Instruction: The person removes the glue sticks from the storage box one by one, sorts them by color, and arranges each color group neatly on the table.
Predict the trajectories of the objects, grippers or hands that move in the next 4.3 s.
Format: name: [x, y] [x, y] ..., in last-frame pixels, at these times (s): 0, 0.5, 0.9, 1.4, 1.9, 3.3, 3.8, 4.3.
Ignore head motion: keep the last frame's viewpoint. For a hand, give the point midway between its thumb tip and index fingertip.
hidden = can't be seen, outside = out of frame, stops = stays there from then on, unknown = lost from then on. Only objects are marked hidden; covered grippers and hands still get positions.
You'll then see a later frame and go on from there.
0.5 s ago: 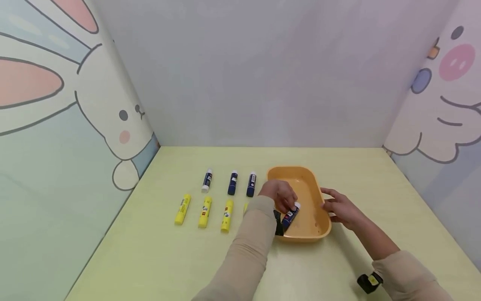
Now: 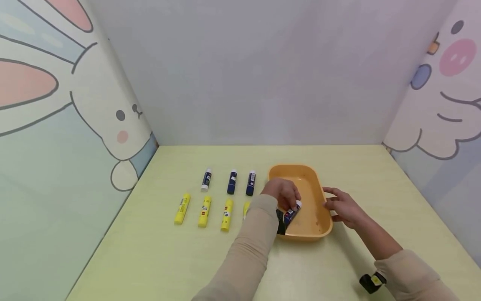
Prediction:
blue glue stick with white end: [292, 213] [293, 212] [295, 210] [296, 207] [295, 205] [273, 196] [259, 196] [242, 193]
left hand: [300, 208] [299, 209] [302, 205] [305, 202] [305, 201] [280, 188] [264, 186] [246, 184]

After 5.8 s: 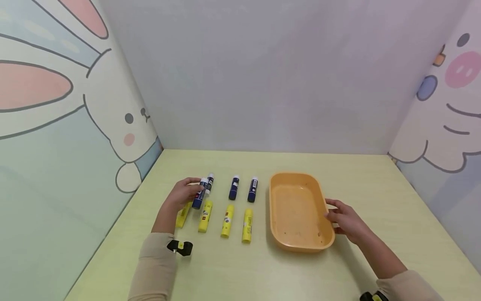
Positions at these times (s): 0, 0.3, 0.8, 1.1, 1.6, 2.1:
blue glue stick with white end: [200, 193] [194, 191] [187, 185] stops
left hand: [201, 185] [194, 182] [186, 177] [186, 175] [189, 174] [188, 179]

